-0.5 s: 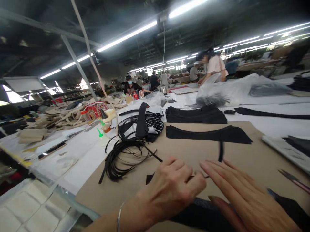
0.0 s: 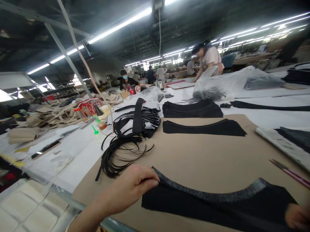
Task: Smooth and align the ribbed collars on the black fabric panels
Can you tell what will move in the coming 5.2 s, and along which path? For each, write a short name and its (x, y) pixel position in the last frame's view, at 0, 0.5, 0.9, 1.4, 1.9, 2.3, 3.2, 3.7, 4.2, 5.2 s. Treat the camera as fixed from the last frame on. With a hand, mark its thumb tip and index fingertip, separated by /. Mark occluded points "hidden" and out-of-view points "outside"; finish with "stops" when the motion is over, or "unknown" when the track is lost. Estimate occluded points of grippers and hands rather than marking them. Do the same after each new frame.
thin black trim strip: (216, 204) (194, 215) (197, 203) (169, 186) (168, 186) (168, 186) (168, 187) (169, 187) (170, 188) (172, 190)
left hand: (159, 180)/(163, 185) (178, 214)/(183, 208) (155, 188)/(162, 186) (152, 189)/(158, 183) (152, 189)/(157, 181) (152, 188)/(157, 181) (151, 191)/(158, 182) stops

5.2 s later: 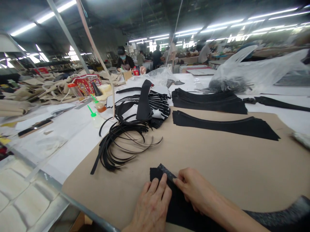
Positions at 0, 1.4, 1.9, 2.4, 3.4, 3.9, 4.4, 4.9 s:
thin black trim strip: (174, 184) (252, 214) (232, 211) (215, 209) (215, 212) (212, 211) (211, 211) (205, 208)

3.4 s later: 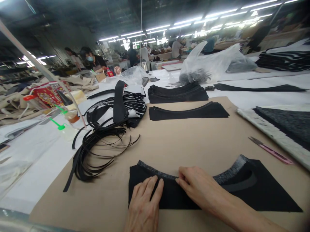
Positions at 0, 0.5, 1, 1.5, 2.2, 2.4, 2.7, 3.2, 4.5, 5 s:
thin black trim strip: (194, 187) (192, 187) (191, 187) (187, 186) (190, 188) stops
left hand: (151, 196)/(163, 180) (148, 192)/(155, 177) (148, 192)/(156, 178) (148, 194)/(157, 177) (165, 198)/(174, 184) (165, 196)/(174, 184) (168, 198)/(177, 183) (166, 196)/(177, 184) (192, 204)/(194, 187) (192, 202)/(198, 190)
right hand: (181, 178)/(183, 186) (178, 180)/(181, 188) (179, 178)/(181, 185) (177, 178)/(179, 181) (182, 180)/(184, 180) (192, 180)/(197, 187) (197, 179)/(201, 186) (198, 182)/(200, 181) (211, 181)/(213, 188) (211, 180)/(213, 189)

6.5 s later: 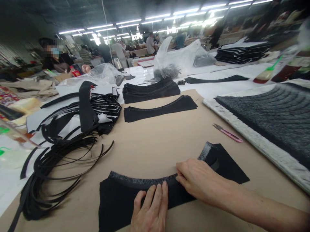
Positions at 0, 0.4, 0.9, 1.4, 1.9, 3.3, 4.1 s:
thin black trim strip: (174, 180) (174, 180) (184, 177) (183, 177) (183, 177) (181, 178) (187, 175)
left hand: (164, 201)/(166, 185) (162, 198)/(171, 181) (169, 195)/(178, 179) (175, 191)/(182, 179) (176, 194)/(185, 182) (175, 192)/(182, 179) (189, 183)/(196, 171)
right hand: (181, 173)/(184, 180) (182, 176)/(183, 172) (199, 168)/(205, 172) (204, 168)/(205, 172) (195, 172)/(199, 173) (200, 167)/(203, 170) (212, 158)/(211, 156)

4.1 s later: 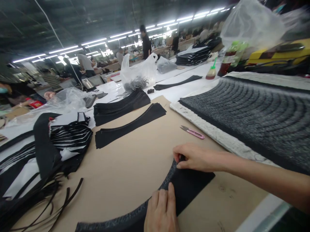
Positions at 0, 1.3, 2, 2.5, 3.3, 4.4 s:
thin black trim strip: (160, 193) (163, 188) stops
left hand: (164, 202)/(169, 185) (169, 193)/(172, 182) (174, 191)/(176, 178) (177, 191)/(178, 178) (180, 192)/(176, 177) (179, 191)/(178, 177)
right hand: (178, 166)/(178, 163) (183, 154)/(178, 151) (182, 151)/(178, 151) (181, 150)/(177, 152) (179, 156)/(178, 151) (179, 152)/(181, 156)

